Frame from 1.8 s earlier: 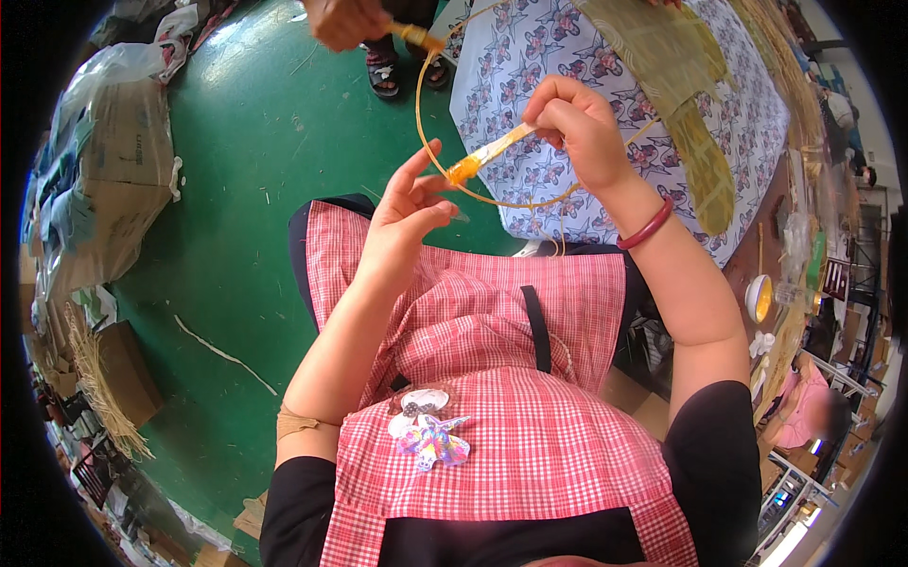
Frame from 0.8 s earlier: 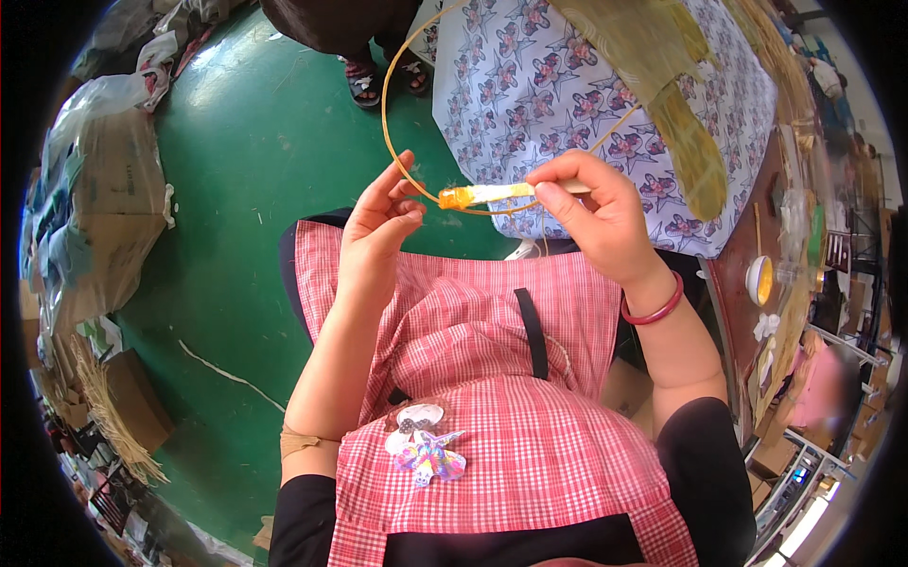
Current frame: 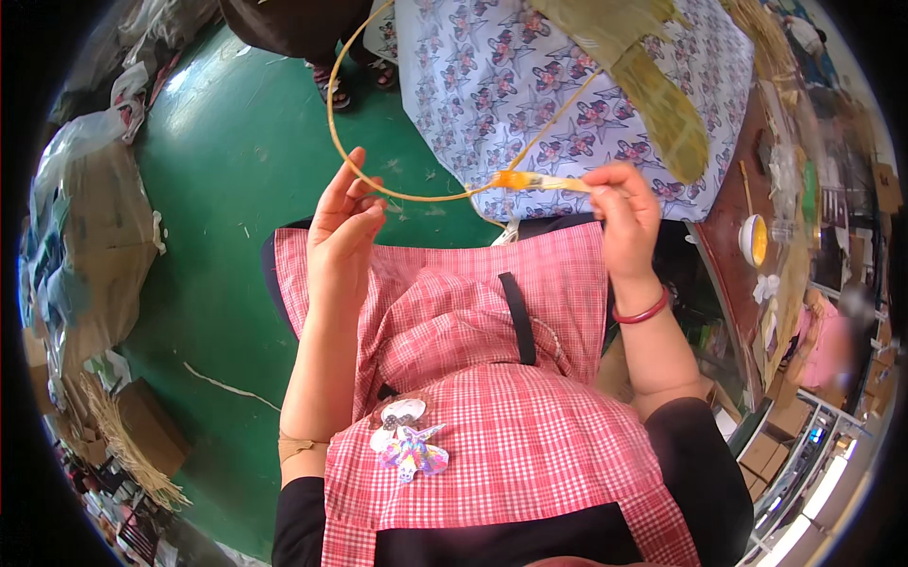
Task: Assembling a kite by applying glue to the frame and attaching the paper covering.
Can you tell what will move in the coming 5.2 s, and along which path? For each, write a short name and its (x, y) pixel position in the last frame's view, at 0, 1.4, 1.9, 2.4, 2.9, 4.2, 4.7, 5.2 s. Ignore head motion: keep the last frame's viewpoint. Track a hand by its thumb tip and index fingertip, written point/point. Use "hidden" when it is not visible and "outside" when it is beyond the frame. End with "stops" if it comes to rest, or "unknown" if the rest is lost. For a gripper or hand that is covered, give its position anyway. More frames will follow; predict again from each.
glue brush with pale wooden handle: (546, 181) (389, 154) (420, 179) (481, 199) (528, 208) (559, 232) (567, 240) (772, 231)
curved bamboo kite frame: (423, 198) (423, 196) (435, 197) (425, 198) (413, 195) (411, 192) (422, 190) (363, 186)
left hand: (375, 210)/(358, 156) (382, 219)/(376, 176) (386, 221)/(371, 167) (382, 220)/(367, 166) (363, 214)/(355, 162) (396, 221)/(390, 179) (393, 220)/(385, 179) (374, 215)/(366, 175)
right hand: (598, 188)/(588, 181) (439, 158)/(432, 148) (472, 168)/(465, 166) (537, 180)/(526, 186) (587, 201)/(573, 202) (607, 243)/(597, 242) (616, 241)/(607, 240) (769, 267)/(768, 259)

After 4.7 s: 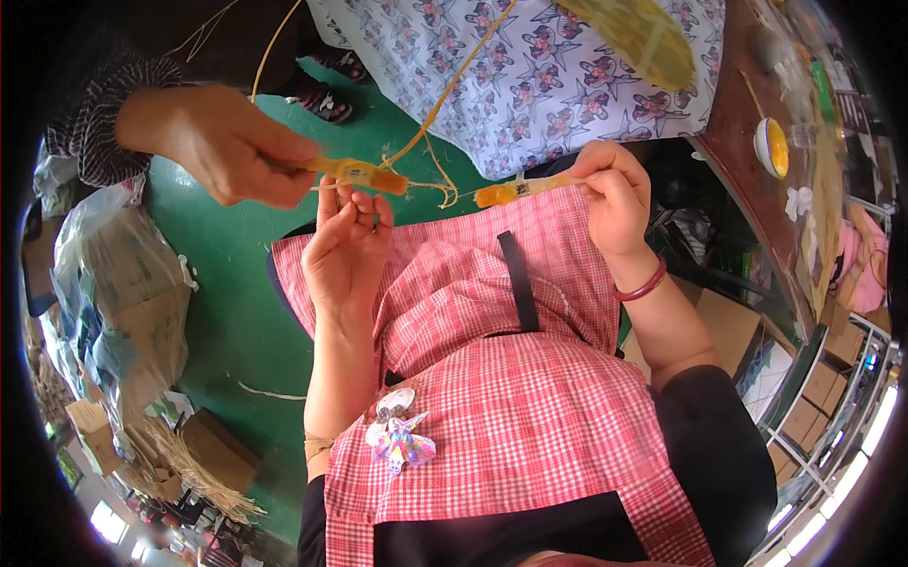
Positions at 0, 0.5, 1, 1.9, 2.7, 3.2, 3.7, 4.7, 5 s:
glue brush with pale wooden handle: (531, 186) (771, 127) (776, 172) stops
curved bamboo kite frame: (372, 173) (318, 186) (312, 187) (344, 181) (347, 192) (284, 109) (332, 136) (366, 144) (355, 139)
olive-green patterned kite covering: (631, 31) (631, 31) (631, 31) (631, 31) outside outside outside hidden hidden
left hand: (344, 211)/(329, 175) (330, 210)/(315, 176) (329, 212)/(312, 178) (340, 209)/(329, 172) (340, 221)/(332, 190) (301, 206)/(300, 185) (269, 142)/(283, 131) (337, 157)/(337, 143) (338, 150)/(341, 140)
right hand: (593, 174)/(579, 175) (793, 179)/(791, 170) (789, 176)/(794, 177) outside outside outside outside unknown

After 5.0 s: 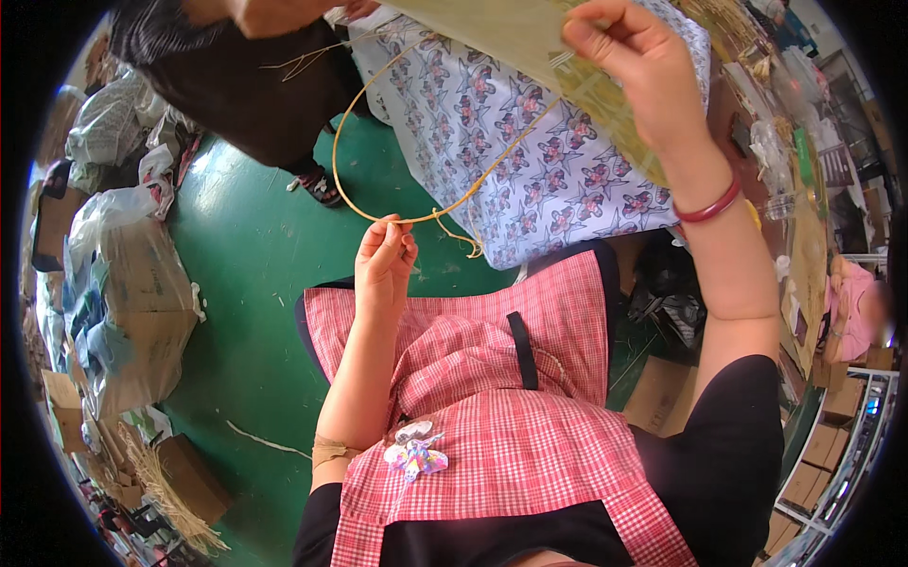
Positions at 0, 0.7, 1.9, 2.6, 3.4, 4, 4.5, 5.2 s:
curved bamboo kite frame: (410, 221) (421, 222) (388, 225) hidden hidden hidden hidden hidden
olive-green patterned kite covering: (532, 35) (488, 95) (460, 148) (455, 155) (459, 154) (463, 149) (466, 140) (467, 141)
left hand: (391, 227)/(394, 219) (398, 228)/(401, 224) (394, 225)/(398, 224) (394, 227)/(396, 223) (394, 230)/(397, 226) (398, 232)/(399, 226) (402, 242)/(401, 227) (403, 242)/(402, 225)
right hand: (578, 21)/(574, 26) (509, 210)/(507, 204) (495, 262)/(489, 257) (494, 265)/(485, 258) (492, 271)/(483, 262) (500, 271)/(487, 263) (504, 280)/(490, 267) (503, 281)/(489, 267)

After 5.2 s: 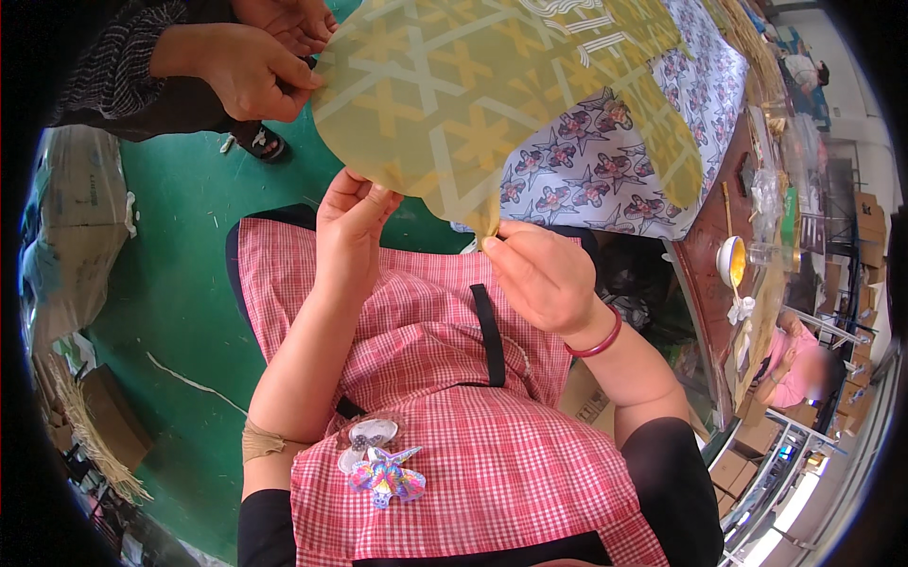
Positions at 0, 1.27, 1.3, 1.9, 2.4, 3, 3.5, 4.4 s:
olive-green patterned kite covering: (499, 78) (502, 68) (503, 68) (504, 70) (505, 70) (504, 70) (516, 66) (522, 65)
left hand: (380, 183)/(384, 161) (385, 183)/(391, 170) (385, 182)/(391, 169) (381, 188)/(386, 166) (378, 186)/(383, 167) (377, 187)/(380, 170) (373, 186)/(373, 171) (377, 198)/(375, 189)
right hand: (500, 260)/(493, 242) (501, 264)/(496, 246) (501, 264)/(497, 245) (496, 264)/(494, 246) (504, 292)/(508, 229) (530, 375)/(489, 278) (490, 361)/(455, 250) (562, 137)/(594, 80)

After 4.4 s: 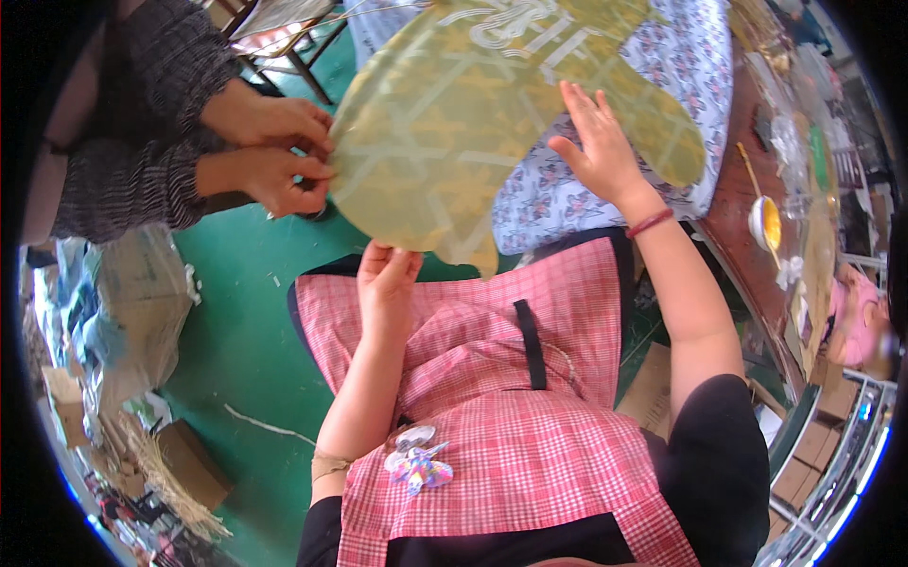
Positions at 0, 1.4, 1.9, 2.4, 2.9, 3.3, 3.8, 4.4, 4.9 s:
olive-green patterned kite covering: (490, 96) (484, 96) (480, 97) (479, 94) (472, 101) (478, 101) (471, 104) (462, 104) (473, 93)
left hand: (400, 244)/(397, 237) (406, 242)/(403, 235) (410, 242)/(406, 235) (411, 242)/(408, 235) (414, 243)/(409, 237) (418, 247)/(409, 243) (426, 252)/(418, 226) (410, 254)/(417, 226) (417, 259)/(414, 237)

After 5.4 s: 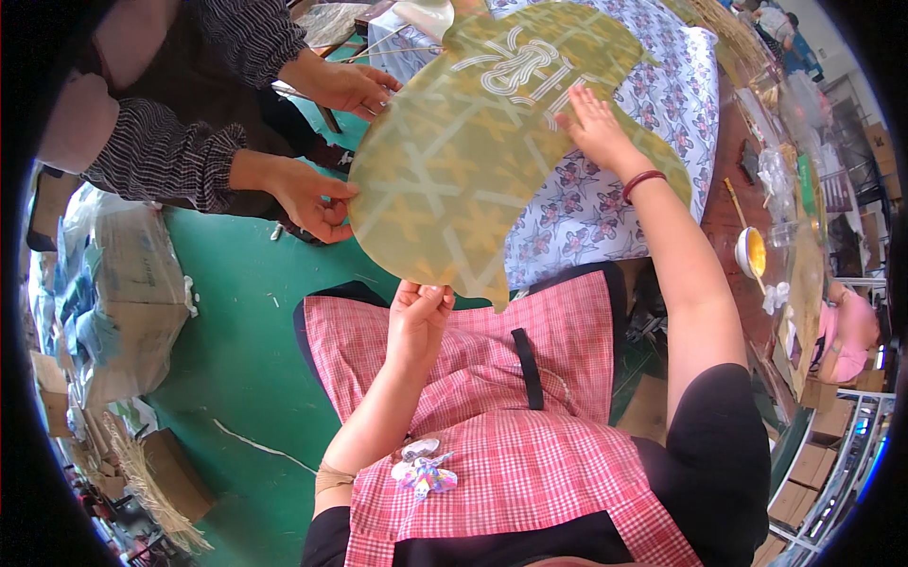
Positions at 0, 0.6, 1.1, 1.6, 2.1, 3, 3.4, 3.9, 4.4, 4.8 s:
olive-green patterned kite covering: (490, 128) (489, 120) (502, 120) (500, 111) (513, 110) (499, 134) (496, 141) (505, 140) (525, 107) (537, 106)
left hand: (436, 284)/(431, 270) (427, 296)/(421, 273) (416, 289)/(421, 274) (398, 280)/(417, 272) (406, 287)/(418, 280) (413, 298)/(415, 258) (413, 298)/(414, 257) (414, 299)/(413, 257) (410, 300)/(411, 257) (393, 287)/(397, 256)

